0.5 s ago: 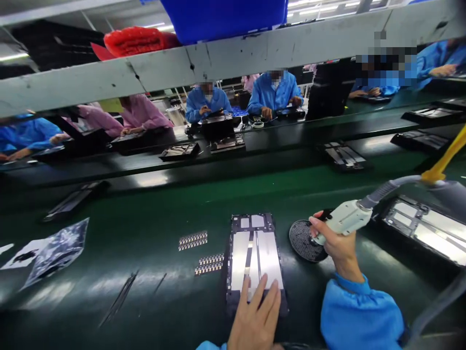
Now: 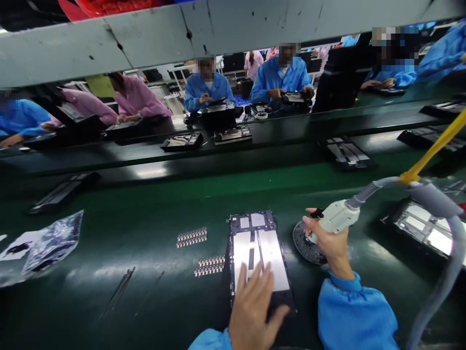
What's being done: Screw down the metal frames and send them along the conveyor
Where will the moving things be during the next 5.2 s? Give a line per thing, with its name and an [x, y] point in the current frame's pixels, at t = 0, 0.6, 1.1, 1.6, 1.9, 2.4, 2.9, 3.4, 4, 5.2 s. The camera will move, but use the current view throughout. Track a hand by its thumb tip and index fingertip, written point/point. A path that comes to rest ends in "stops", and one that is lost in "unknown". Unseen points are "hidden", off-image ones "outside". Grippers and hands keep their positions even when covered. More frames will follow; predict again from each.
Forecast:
white electric screwdriver: [336, 218] [331, 221] [339, 222] [298, 231] [260, 222] [240, 220] [237, 228] [320, 223] [329, 215] hidden
black tablet frame with silver panels: [257, 262] [256, 269] [261, 273] stops
strip of small metal clips: [210, 265] [210, 265] [226, 268] [225, 271] [225, 271] [225, 271] [225, 271] [218, 272] [219, 272] [203, 258]
left hand: [281, 304]/[276, 273] [228, 287]/[224, 263] [216, 267]/[220, 259] [237, 245]/[236, 250] [238, 243]/[238, 245] [240, 244]/[235, 240] [220, 247]/[224, 247] [212, 275]/[207, 267] [212, 275]/[204, 272] [192, 259]/[193, 260]
right hand: [304, 216]/[309, 212] [301, 219]/[308, 216] [303, 220]/[311, 221] [258, 237]/[263, 225] [229, 232]/[234, 228] [214, 230]/[221, 222] [212, 238]/[218, 230] [275, 222]/[280, 209] [299, 216]/[305, 213] unknown

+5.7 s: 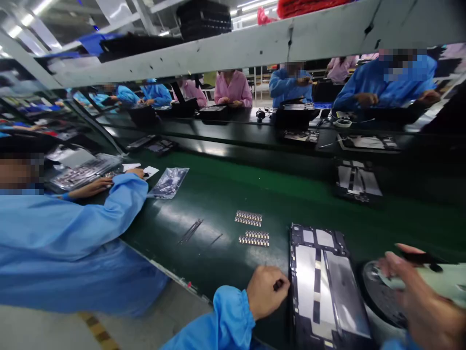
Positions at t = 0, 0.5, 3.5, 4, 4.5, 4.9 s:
white electric screwdriver: hidden [344, 239] hidden [350, 254] [358, 269] outside
black tablet frame with silver panels: [325, 290] [325, 290] [269, 152] [267, 157] stops
black tablet frame with silver panels: [357, 181] [357, 181] [357, 181] [336, 161] [374, 203] [322, 275]
left hand: [284, 283]/[290, 286] [284, 278]/[291, 279] [245, 182]/[253, 173] [277, 181]/[287, 173] [273, 205]/[287, 193] [286, 291]/[290, 289]

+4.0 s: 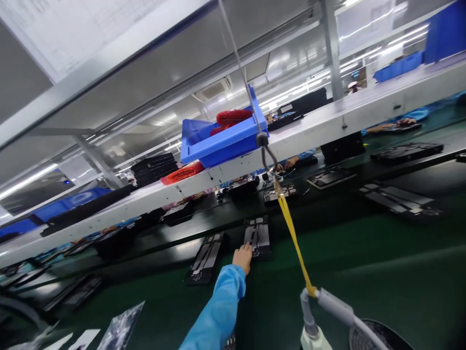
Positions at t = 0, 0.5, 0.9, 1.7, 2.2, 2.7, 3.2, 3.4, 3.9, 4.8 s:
white electric screwdriver: [315, 340] outside [403, 342] [392, 307] [384, 309] [342, 324] [296, 341] [271, 332] [267, 333] [354, 330]
black tablet frame with silver panels: [257, 236] [258, 286] outside outside outside outside stops
left hand: [245, 262]/[252, 247] [235, 309]/[244, 284] outside outside outside outside outside outside outside outside
right hand: [306, 299]/[298, 295] outside/[304, 340] [351, 345]/[349, 317] [346, 306]/[355, 298] [341, 309]/[350, 301] unknown

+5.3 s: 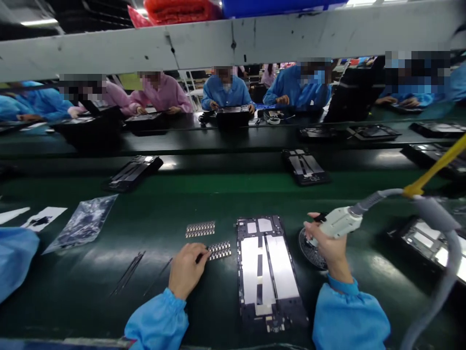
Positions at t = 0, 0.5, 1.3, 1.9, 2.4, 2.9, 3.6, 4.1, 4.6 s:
white electric screwdriver: [339, 223] [333, 223] [264, 218] [261, 217] [255, 223] [332, 228] hidden hidden hidden
black tablet frame with silver panels: [268, 272] [268, 272] [268, 272] [268, 272] [268, 272] [262, 244] [182, 169] stops
black tablet frame with silver panels: [306, 166] [306, 166] [306, 166] [306, 166] [306, 166] [306, 166] [306, 166] [267, 156] [259, 193]
left hand: [209, 251]/[208, 256] [225, 256]/[225, 258] [234, 254]/[238, 251] [228, 254]/[234, 251] [230, 279]/[244, 278] [273, 286]/[268, 271] [237, 192]/[243, 186] [242, 178]/[248, 168] [233, 217]/[245, 201]
right hand: [305, 222]/[311, 216] [302, 221]/[308, 217] [237, 226]/[241, 218] [235, 226]/[241, 219] [229, 232]/[235, 227] [290, 224]/[294, 216] unknown

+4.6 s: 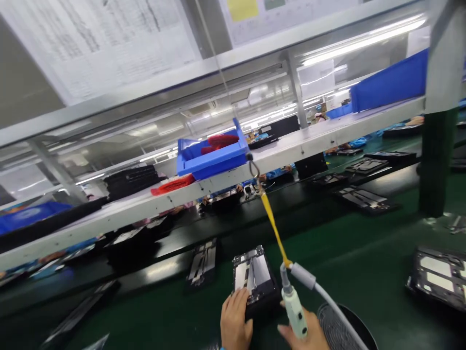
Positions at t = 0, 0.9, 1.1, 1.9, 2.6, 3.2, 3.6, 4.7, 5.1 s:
white electric screwdriver: hidden [343, 276] [342, 276] [304, 295] [265, 314] [255, 317] [252, 334] [328, 276] [326, 277]
black tablet frame with silver panels: [254, 277] outside outside outside stops
left hand: [241, 322]/[250, 292] outside outside outside outside outside outside outside outside

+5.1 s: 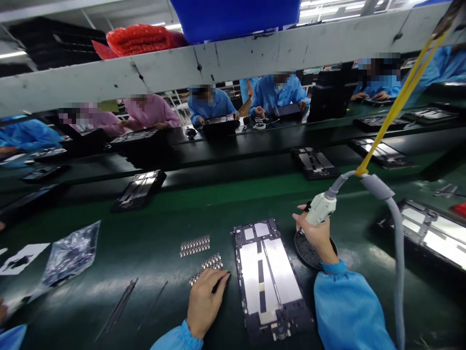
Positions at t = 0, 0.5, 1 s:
white electric screwdriver: [320, 210] [308, 219] [257, 221]
left hand: [226, 276]/[230, 275] [241, 268]/[247, 266] [235, 262]/[239, 262]
right hand: [294, 213]/[299, 208] [266, 226]/[272, 216] [234, 235]/[240, 225]

